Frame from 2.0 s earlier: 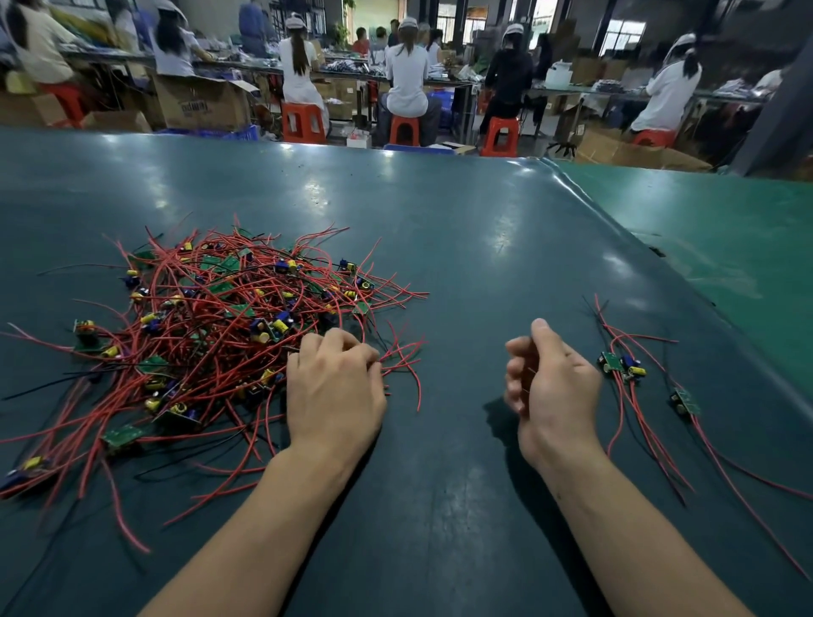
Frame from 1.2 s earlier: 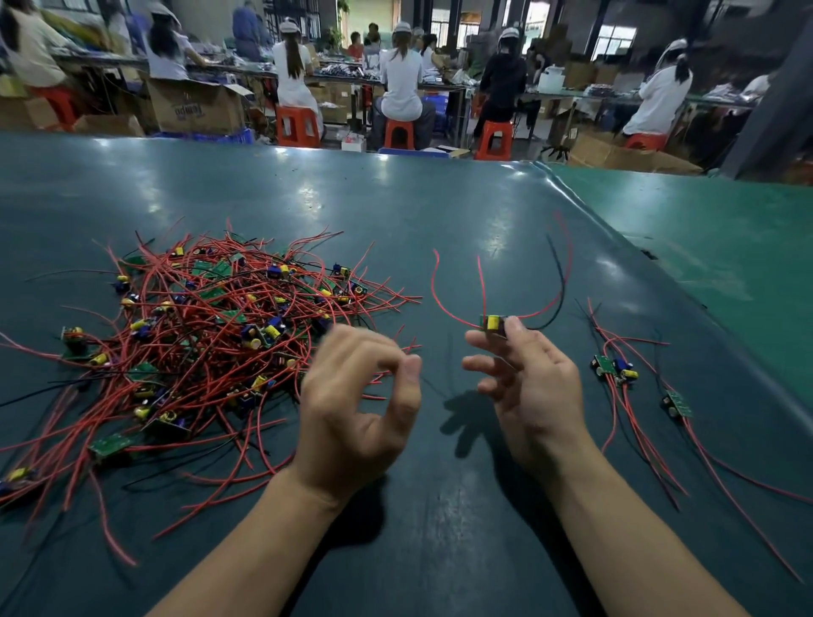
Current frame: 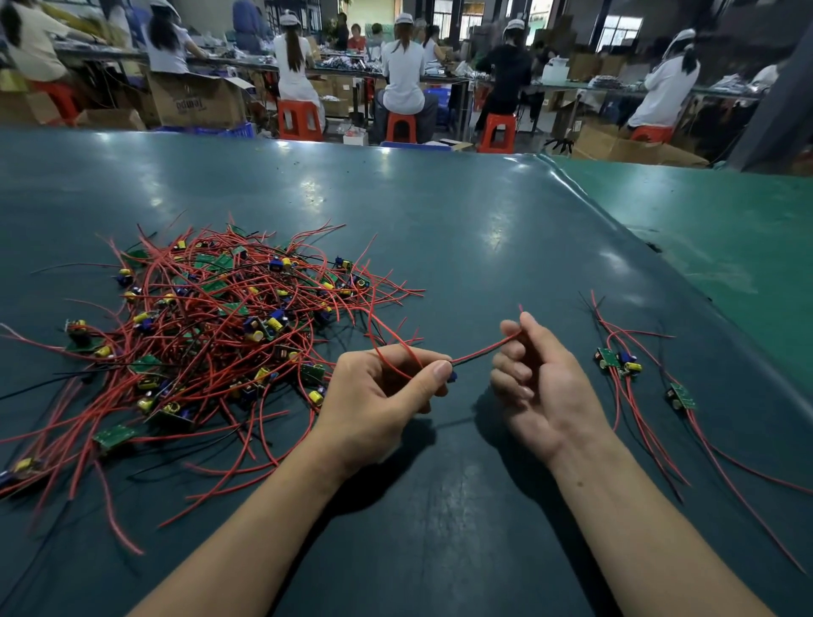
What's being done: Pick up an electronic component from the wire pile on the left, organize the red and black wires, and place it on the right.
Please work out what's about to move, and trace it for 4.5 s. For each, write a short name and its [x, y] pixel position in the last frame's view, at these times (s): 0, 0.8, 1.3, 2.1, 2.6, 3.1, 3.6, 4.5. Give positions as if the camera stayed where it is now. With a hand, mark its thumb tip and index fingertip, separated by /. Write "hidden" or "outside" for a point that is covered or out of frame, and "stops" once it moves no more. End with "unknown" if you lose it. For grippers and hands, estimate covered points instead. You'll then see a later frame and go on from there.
small circuit board with red and black wires: [445, 373] [448, 378] [436, 359] [448, 378] [408, 342] [412, 362] [432, 360] [437, 364]
left hand: [444, 369]/[451, 371] [444, 373]/[450, 376] [431, 353]/[438, 357] [456, 381]/[458, 378] [422, 348]/[415, 330] [415, 364]/[401, 352] [442, 370]/[428, 352] [436, 376]/[418, 368]
right hand: [516, 315]/[503, 328] [547, 321]/[540, 315] [538, 311]/[507, 316] [518, 323]/[503, 338] [534, 305]/[525, 312] [439, 347]/[431, 348] [463, 339]/[450, 340] [520, 322]/[512, 320]

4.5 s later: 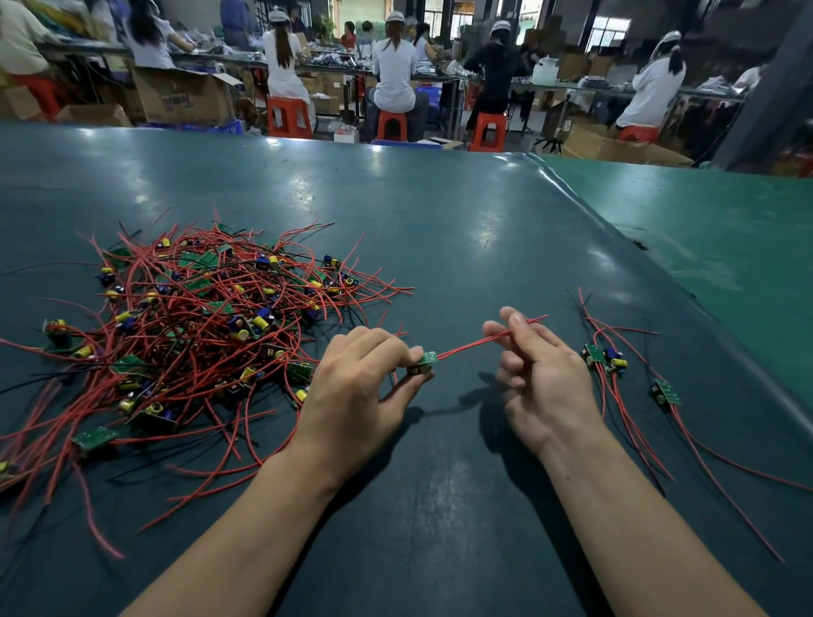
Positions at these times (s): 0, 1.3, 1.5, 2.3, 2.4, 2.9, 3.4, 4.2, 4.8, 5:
small circuit board with red and black wires: [423, 361] [423, 358] [423, 359] [421, 343] [432, 342] [593, 361] stops
small circuit board with red and black wires: hidden hidden hidden hidden hidden hidden hidden [412, 321] [413, 363] [432, 350]
left hand: [424, 373]/[405, 366] [415, 361]/[403, 362] [417, 362]/[403, 363] [415, 350]/[419, 312] [419, 351]/[411, 298] [370, 356]/[351, 359] [427, 364]/[435, 357] [407, 333]/[415, 322] [440, 369]/[437, 348] [425, 337]/[425, 340]
right hand: [507, 319]/[500, 317] [436, 342]/[420, 346] [477, 316]/[465, 328] [433, 347]/[417, 339] [444, 338]/[435, 327] [542, 320]/[528, 324] [410, 383]/[404, 332] [431, 351]/[411, 342] [431, 345]/[417, 349] [447, 331]/[431, 343]

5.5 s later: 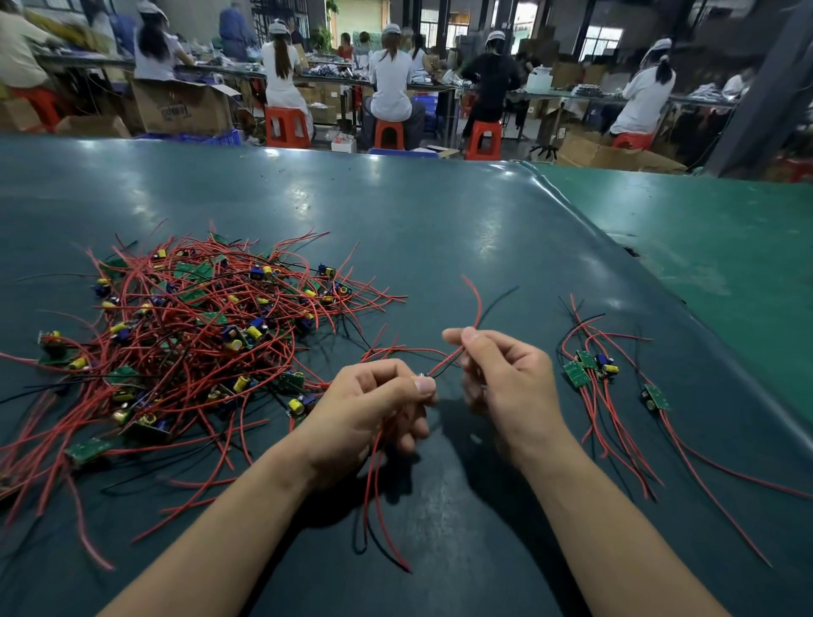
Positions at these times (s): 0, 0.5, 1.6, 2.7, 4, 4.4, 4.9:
small circuit board with red and black wires: [423, 382] [428, 392] [422, 381] [436, 396] [384, 346] [404, 350] [410, 360]
left hand: [438, 392]/[425, 406] [441, 399]/[431, 416] [428, 382]/[420, 403] [445, 403]/[434, 417] [408, 366]/[413, 331] [400, 340]/[420, 354] [427, 373]/[432, 347]
right hand: [464, 330]/[444, 337] [495, 326]/[502, 323] [456, 334]/[429, 363] [481, 329]/[476, 329] [417, 362]/[403, 338] [430, 348]/[422, 346] [424, 342]/[418, 370]

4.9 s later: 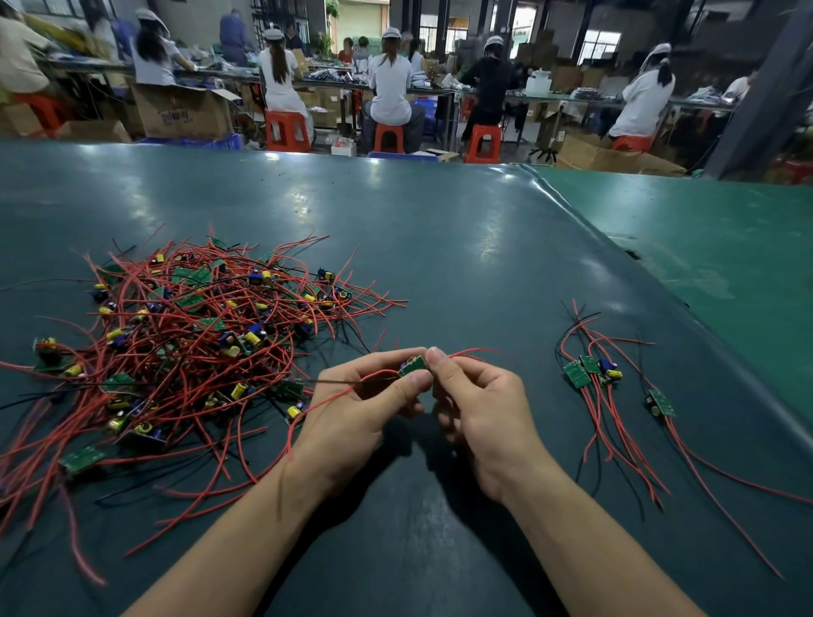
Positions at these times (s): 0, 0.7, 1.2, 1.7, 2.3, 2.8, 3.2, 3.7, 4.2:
small circuit board with red and black wires: [413, 368] [415, 374] [415, 374] [396, 354] [594, 343] [636, 387] stops
left hand: [430, 380]/[434, 354] [432, 385]/[431, 379] [429, 386]/[431, 380] [389, 337]/[416, 361] [395, 338]/[415, 369] [320, 352]/[296, 324] [321, 370]/[313, 375] [344, 382]/[340, 379] [385, 366]/[407, 350]
right hand: [426, 348]/[420, 377] [483, 347]/[476, 314] [502, 346]/[484, 318] [426, 363]/[417, 331] [566, 322]/[551, 335] [521, 320]/[484, 345] [507, 318]/[472, 352] [504, 319]/[469, 354] [384, 412]/[383, 364]

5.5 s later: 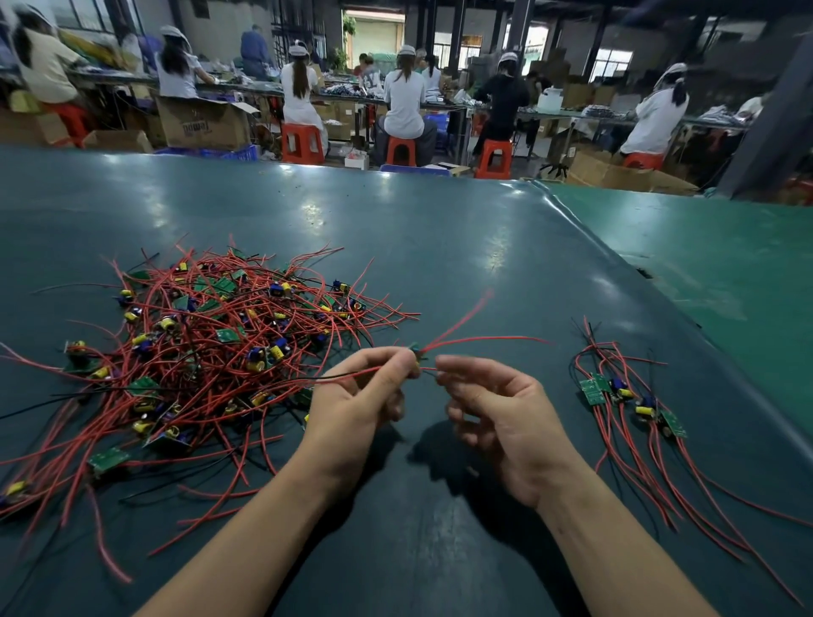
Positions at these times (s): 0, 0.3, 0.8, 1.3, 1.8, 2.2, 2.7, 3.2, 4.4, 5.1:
small circuit board with red and black wires: [414, 354] [387, 366] [425, 383] [420, 382] [428, 393] [436, 406] [444, 431] [427, 390] [431, 394] [430, 406]
left hand: [412, 360]/[413, 363] [386, 340]/[399, 359] [444, 391]/[439, 404] [439, 392]/[415, 407] [450, 407]/[423, 419] [457, 421]/[427, 428] [467, 454]/[429, 454] [451, 405]/[428, 414] [454, 411]/[433, 420] [457, 436]/[443, 439]
right hand: [435, 394]/[430, 377] [435, 383]/[431, 365] [438, 378]/[421, 382] [439, 368]/[429, 394] [436, 380]/[423, 388] [459, 364]/[455, 353] [507, 344]/[501, 347] [444, 366]/[428, 393] [443, 378]/[432, 394] [545, 340]/[528, 348]

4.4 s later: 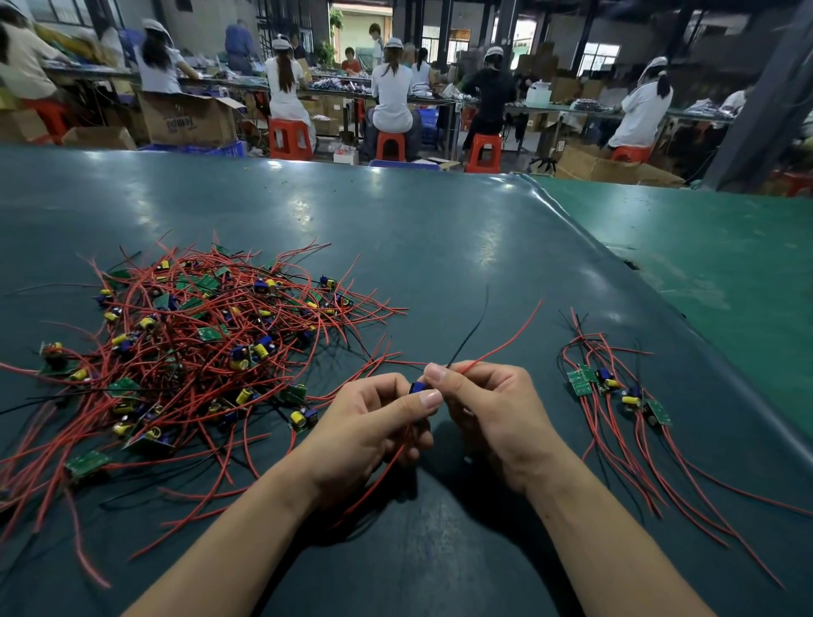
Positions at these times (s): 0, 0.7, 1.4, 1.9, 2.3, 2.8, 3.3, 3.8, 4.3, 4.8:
small circuit board with red and black wires: [418, 388] [417, 400] [418, 375] [410, 375] [418, 382] [429, 390] [377, 353] [413, 373] [623, 373] [623, 373]
left hand: [440, 404]/[419, 413] [442, 428]/[429, 433] [423, 393]/[421, 371] [431, 392]/[413, 364] [438, 402]/[422, 375] [444, 408]/[433, 383] [364, 334]/[371, 360] [406, 351]/[393, 392] [374, 361]/[363, 368] [348, 352]/[345, 352]
right hand: [428, 371]/[419, 387] [532, 332]/[514, 340] [443, 362]/[427, 365] [426, 362]/[430, 386] [436, 357]/[437, 381] [506, 338]/[502, 353] [461, 374]/[447, 357] [399, 384]/[402, 411] [563, 339]/[521, 355] [509, 332]/[479, 366]

